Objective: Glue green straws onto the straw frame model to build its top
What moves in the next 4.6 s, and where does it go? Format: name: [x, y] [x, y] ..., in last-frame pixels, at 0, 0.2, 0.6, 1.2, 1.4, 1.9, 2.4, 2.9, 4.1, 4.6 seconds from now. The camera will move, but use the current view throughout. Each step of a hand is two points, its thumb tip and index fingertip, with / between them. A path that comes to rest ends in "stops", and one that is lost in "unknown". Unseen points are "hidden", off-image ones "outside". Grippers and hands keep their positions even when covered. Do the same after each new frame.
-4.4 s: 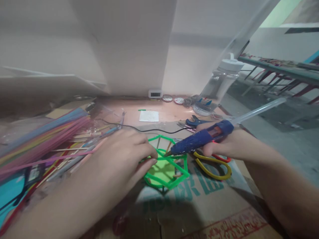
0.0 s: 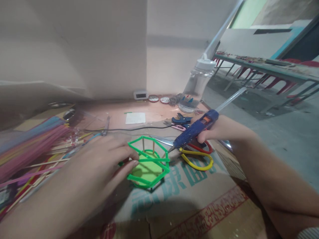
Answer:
blue hot glue gun: [196, 129] [196, 130] [181, 110] [145, 110] stops
short green straw: [152, 159] [152, 160] [152, 154] [151, 153] stops
left hand: [138, 163]/[135, 168] [137, 162]/[136, 167] [137, 160]/[135, 163] [135, 157]/[133, 162] [136, 156]/[135, 162] [136, 157]/[135, 162] [137, 158]/[134, 162] stops
right hand: [193, 143]/[193, 134] [196, 143]/[195, 136] [178, 116]/[178, 123] [144, 116]/[148, 116] [146, 117]/[147, 114] [181, 127]/[179, 128] [172, 150]/[169, 147] [166, 152]/[164, 155] [170, 153]/[164, 153] [170, 154]/[167, 153]

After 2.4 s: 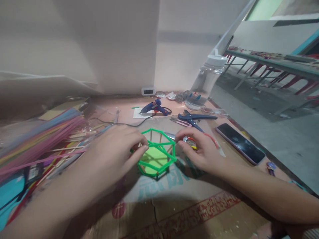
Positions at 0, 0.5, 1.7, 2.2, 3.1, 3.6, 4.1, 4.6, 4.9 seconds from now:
green straw frame model: [156, 153] [155, 153] [155, 153] [156, 153] [159, 155] [159, 156] [156, 155] [151, 159] [151, 159]
short green straw: [158, 144] [157, 146] [156, 145] [157, 145] hidden hidden [150, 148] stops
left hand: [146, 147]/[143, 151] [147, 147]/[143, 152] [146, 149]/[143, 152] [147, 148]/[143, 152] [164, 147]/[171, 143] [166, 147]/[169, 146] [151, 136]/[157, 131] [128, 132]/[132, 126] [125, 131]/[129, 125]
right hand: [179, 142]/[176, 140] [173, 145]/[170, 147] [176, 146]/[171, 144] [176, 146]/[174, 144] [170, 147]/[168, 147] [170, 146]/[167, 147] [172, 145]/[170, 139] [183, 126]/[182, 130] [180, 116]/[184, 122]

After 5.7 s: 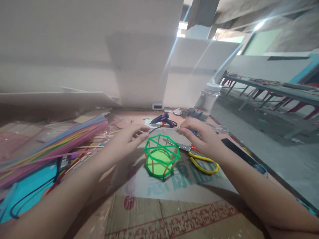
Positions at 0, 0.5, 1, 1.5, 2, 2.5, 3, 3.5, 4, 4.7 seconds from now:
left hand: [149, 133]/[151, 132] [147, 132]/[151, 133] [146, 139]/[149, 139] [152, 140]/[158, 141] [155, 144]/[160, 150] [157, 147]/[158, 152] [158, 147]/[161, 152] [155, 142]/[159, 147] [157, 148]/[163, 148] [158, 147]/[161, 151]
right hand: [181, 129]/[181, 136] [183, 132]/[180, 134] [179, 137]/[174, 141] [173, 142]/[167, 145] [171, 145]/[165, 146] [170, 148]/[163, 150] [168, 149]/[160, 150] [178, 137]/[185, 141] [168, 147]/[163, 151] [170, 145]/[162, 146]

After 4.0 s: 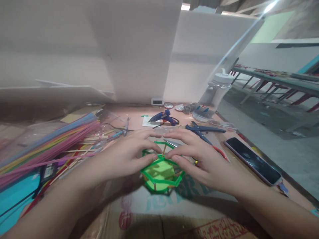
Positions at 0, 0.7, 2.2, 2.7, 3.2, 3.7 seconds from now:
green straw frame model: [162, 167] [162, 168] [156, 165] stops
left hand: [157, 156]/[164, 156] [159, 155]/[162, 158] [159, 146]/[158, 147] [122, 104]/[169, 128] [134, 127]/[206, 160] [70, 103]/[142, 105]
right hand: [172, 158]/[165, 162] [173, 155]/[163, 155] [178, 146]/[176, 144] [195, 150]/[198, 156] [191, 139]/[189, 146] unknown

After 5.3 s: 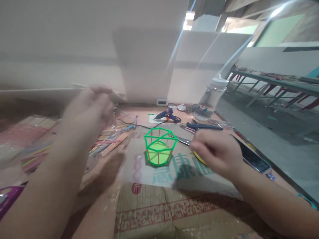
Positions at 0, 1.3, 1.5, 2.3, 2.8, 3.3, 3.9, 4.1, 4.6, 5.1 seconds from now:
right hand: [184, 147]/[188, 155] [172, 131]/[176, 140] [172, 132]/[176, 142] [172, 142]/[169, 142] stops

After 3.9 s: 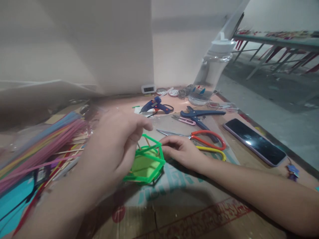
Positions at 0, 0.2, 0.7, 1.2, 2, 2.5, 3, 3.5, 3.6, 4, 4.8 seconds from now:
left hand: [136, 130]/[150, 130] [140, 130]/[149, 127] [148, 144]/[160, 150] [151, 144]/[161, 149] [124, 124]/[122, 125] [117, 139]/[120, 139] [138, 144]/[145, 146] [121, 128]/[131, 135] [118, 125]/[126, 136] [113, 122]/[112, 138] [141, 149]/[142, 157]
right hand: [158, 149]/[156, 149] [159, 149]/[156, 149] [159, 148]/[157, 148] [160, 148]/[157, 148] [161, 144]/[158, 145] [160, 137]/[155, 142] [157, 134]/[156, 130] [166, 129]/[162, 129] [166, 131]/[162, 130] [167, 129]/[162, 128] [157, 149]/[157, 152]

